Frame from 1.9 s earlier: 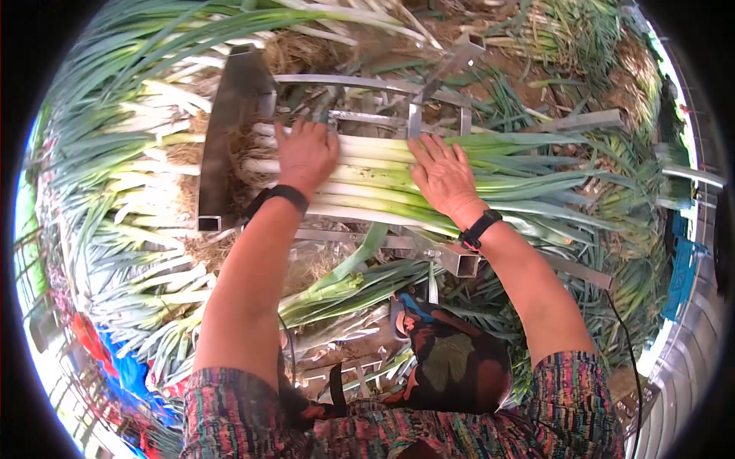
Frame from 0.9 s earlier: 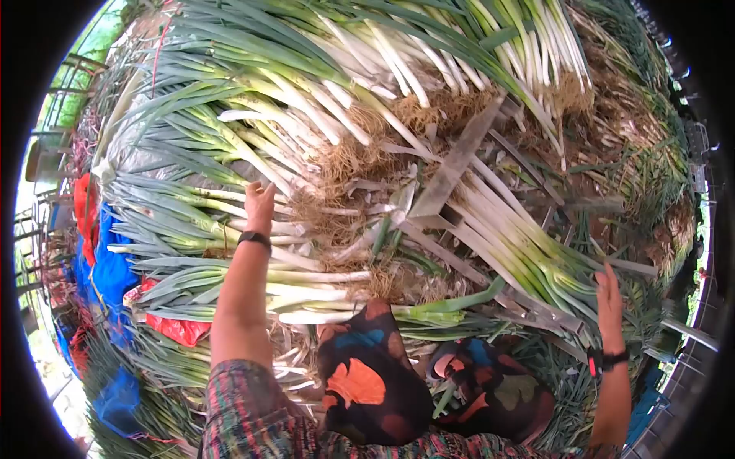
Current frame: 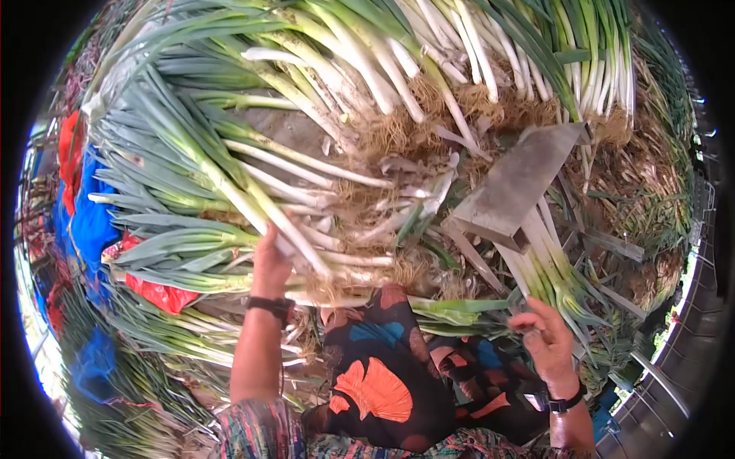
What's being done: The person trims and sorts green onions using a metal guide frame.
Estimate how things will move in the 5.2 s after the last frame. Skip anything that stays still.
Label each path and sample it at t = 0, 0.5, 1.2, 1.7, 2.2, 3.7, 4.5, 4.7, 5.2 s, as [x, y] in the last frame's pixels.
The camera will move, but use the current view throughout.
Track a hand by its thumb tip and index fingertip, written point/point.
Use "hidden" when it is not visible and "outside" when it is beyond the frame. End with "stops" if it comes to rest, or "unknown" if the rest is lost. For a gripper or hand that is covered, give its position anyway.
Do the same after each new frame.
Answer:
green onion with dirt-flecked stalk: [227, 184] [238, 187] [273, 181] [272, 166] [301, 183] hidden outside outside outside
green onion with long white stalk: [227, 164] [244, 169] [281, 166] [303, 178] hidden hidden hidden hidden hidden
left hand: [265, 222]/[282, 213] [276, 222]/[297, 205] [306, 190]/[305, 193] [296, 151]/[295, 167] [247, 182]/[246, 164] unknown
right hand: [524, 338]/[530, 301] [371, 275]/[368, 247] [348, 257]/[351, 235] [350, 251]/[361, 238] [394, 279]/[397, 271] unknown

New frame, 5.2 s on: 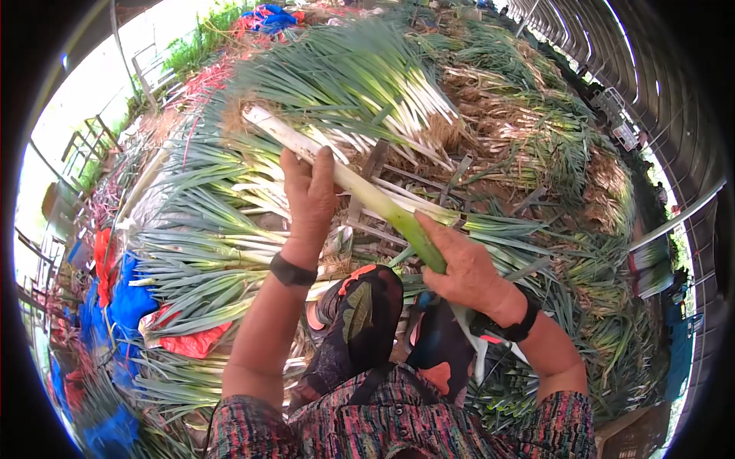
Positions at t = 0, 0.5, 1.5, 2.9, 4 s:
green onion with dirt-flecked stalk: [404, 224] [389, 239] [393, 262] [514, 129] [447, 190]
left hand: [329, 148]/[316, 145] [277, 158]/[286, 154] [233, 172]/[241, 191] [411, 123]/[407, 115] [412, 198]/[409, 195]
right hand: [430, 269]/[424, 211] [413, 281]/[406, 223] [417, 301]/[405, 251] [546, 155]/[537, 129] [463, 210]/[456, 197]

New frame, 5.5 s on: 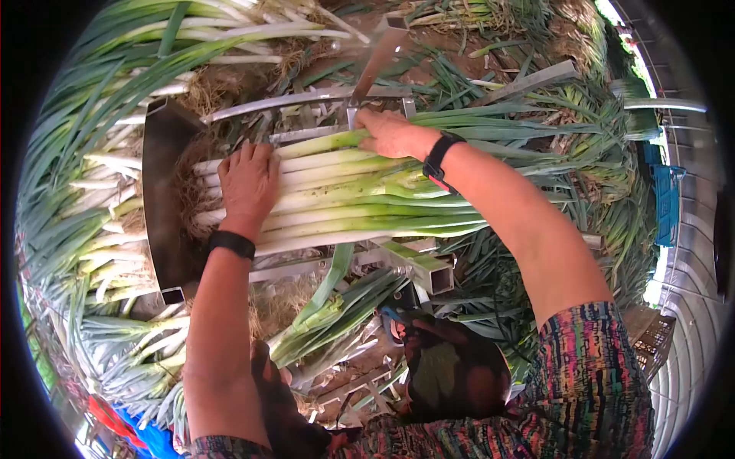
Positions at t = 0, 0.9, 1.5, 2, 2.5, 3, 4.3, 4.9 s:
green onion with dirt-flecked stalk: [350, 139] [260, 196] [260, 196] [260, 196] [260, 196] [260, 196] hidden hidden
green onion with long white stalk: hidden [131, 371] [160, 328] [168, 383] [173, 387] [171, 391] [75, 399] hidden
left hand: [275, 159]/[268, 154] [281, 272]/[267, 248] [164, 318]/[169, 328] [174, 385]/[171, 376] [184, 381]/[180, 372] [179, 383]/[181, 375] [79, 414]/[74, 398] unknown
right hand: [360, 146]/[362, 127] [361, 129]/[365, 119] [355, 130]/[342, 117] [411, 161]/[393, 127] [398, 183]/[385, 132] [246, 370]/[232, 350] unknown

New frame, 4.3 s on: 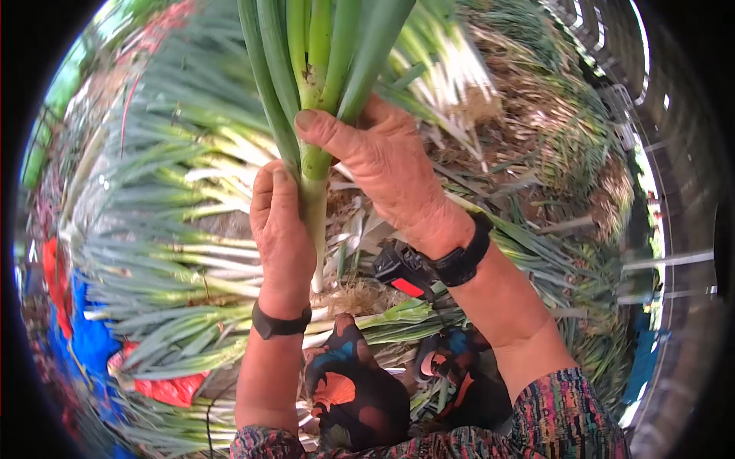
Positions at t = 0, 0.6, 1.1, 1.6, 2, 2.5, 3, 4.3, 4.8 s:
green onion with long white stalk: [314, 161] [681, 372] [633, 424] [612, 436] [619, 416] [622, 399] [633, 422] [556, 208] [513, 205]
outer onion leaf with pale sheath: [279, 126] [640, 173] [538, 218] [499, 236] [514, 315] stops
left hand: [279, 169]/[297, 160] [697, 338]/[684, 336] [617, 272]/[612, 293] [572, 284]/[565, 290] [609, 388]/[605, 379] [564, 330]/[570, 320] [583, 376]/[586, 374] [523, 204]/[529, 195] [482, 200]/[487, 194]
right hand: [307, 121]/[303, 102] [691, 358]/[691, 344] [629, 422]/[632, 417] [607, 450]/[609, 445] [614, 430]/[617, 425] [623, 403]/[626, 399] [636, 416]/[638, 412] [550, 220]/[555, 199] [514, 221]/[509, 206]

